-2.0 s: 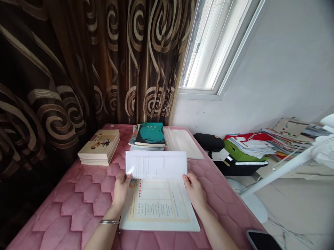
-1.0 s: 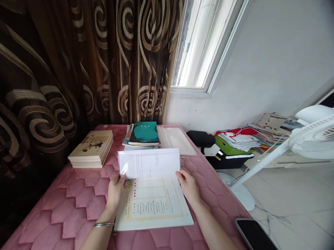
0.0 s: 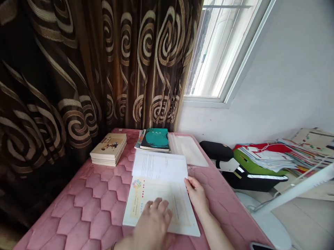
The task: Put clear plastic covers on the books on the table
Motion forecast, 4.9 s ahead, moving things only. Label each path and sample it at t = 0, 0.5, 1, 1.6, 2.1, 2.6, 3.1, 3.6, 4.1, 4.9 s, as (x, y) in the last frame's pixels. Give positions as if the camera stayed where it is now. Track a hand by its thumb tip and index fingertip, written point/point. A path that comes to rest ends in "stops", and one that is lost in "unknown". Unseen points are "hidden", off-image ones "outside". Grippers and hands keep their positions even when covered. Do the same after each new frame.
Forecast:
blue textbook with clear plastic cover: (160, 190) (161, 186) (157, 208) (159, 208) (160, 208) (158, 206) stops
left hand: (170, 230)/(170, 210) (161, 234)/(169, 221) unknown
right hand: (185, 179)/(182, 179) (187, 178)/(184, 180) (183, 186)/(182, 190) (183, 184)/(183, 179) (184, 186)/(182, 180) (185, 185)/(182, 180) (160, 192)/(161, 178) (164, 190)/(162, 182) (152, 178)/(156, 168) (168, 173)/(175, 167)

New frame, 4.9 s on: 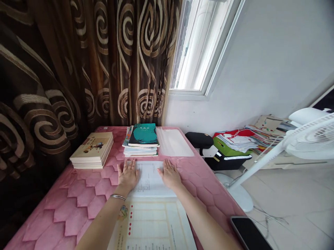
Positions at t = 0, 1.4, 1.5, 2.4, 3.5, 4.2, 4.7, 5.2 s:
left hand: (137, 170)/(135, 160) (143, 171)/(138, 160) (137, 170)/(131, 160) (148, 174)/(148, 162) (135, 188)/(134, 178) stops
right hand: (158, 168)/(164, 161) (158, 167)/(162, 161) (159, 167)/(163, 161) (142, 170)/(145, 161) (146, 168)/(150, 166) (125, 161)/(131, 160) (123, 175)/(128, 173) (125, 163)/(132, 161)

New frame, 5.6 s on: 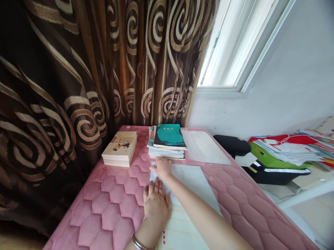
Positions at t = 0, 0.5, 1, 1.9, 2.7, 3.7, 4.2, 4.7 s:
left hand: (166, 193)/(161, 181) (166, 193)/(161, 181) (165, 194)/(161, 181) (163, 193)/(161, 180) (211, 203)/(203, 186) (215, 203)/(206, 184) (215, 203)/(206, 184) (214, 199)/(201, 178)
right hand: (150, 167)/(156, 162) (149, 172)/(156, 168) (152, 159)/(157, 161) (192, 192)/(186, 181) (210, 184)/(200, 176) (197, 165)/(202, 168) (202, 171)/(197, 167) (201, 174)/(198, 169)

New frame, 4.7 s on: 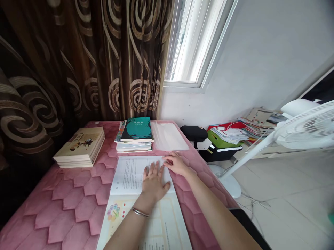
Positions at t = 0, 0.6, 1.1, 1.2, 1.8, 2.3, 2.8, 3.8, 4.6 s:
left hand: (170, 182)/(163, 166) (171, 182)/(166, 169) (170, 182)/(166, 170) (170, 182)/(165, 170) (170, 183)/(167, 171) (170, 183)/(166, 171) (170, 183)/(167, 172) (139, 169)/(140, 158) (138, 166)/(133, 155)
right hand: (164, 163)/(162, 158) (161, 155)/(166, 156) (160, 153)/(165, 156) (161, 156)/(164, 156) (165, 167)/(166, 157) (164, 167)/(166, 158) (163, 159)/(166, 158) (133, 167)/(137, 156) (151, 165)/(159, 156)

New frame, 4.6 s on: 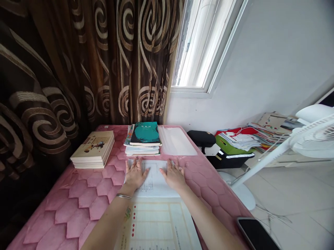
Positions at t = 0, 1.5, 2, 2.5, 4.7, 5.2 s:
blue textbook with clear plastic cover: (156, 201) (151, 201) (153, 200) (162, 199) (144, 194) (139, 194)
right hand: (160, 168)/(168, 160) (158, 167)/(161, 162) (149, 171)/(149, 161) (178, 171)/(179, 171) (150, 184)/(148, 171) (136, 205)/(136, 186)

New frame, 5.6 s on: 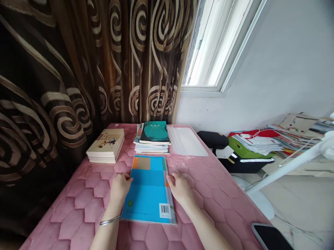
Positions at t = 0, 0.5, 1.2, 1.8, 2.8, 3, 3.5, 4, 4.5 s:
blue textbook with clear plastic cover: (149, 189) (159, 192) (159, 191) (159, 191) (159, 191) stops
left hand: (131, 178)/(131, 179) (139, 179)/(139, 181) (140, 180)/(140, 182) (140, 180)/(139, 179) (142, 178)/(139, 179) (140, 179)/(139, 178) (146, 182)/(147, 174) (158, 190)/(159, 178) (158, 189)/(159, 176)
right hand: (168, 174)/(168, 177) (173, 176)/(175, 175) (158, 192)/(162, 175) (171, 178)/(176, 172) (176, 173)/(177, 166) (175, 173)/(177, 168) (167, 183)/(167, 170) (150, 183)/(149, 169) (166, 175)/(168, 164)

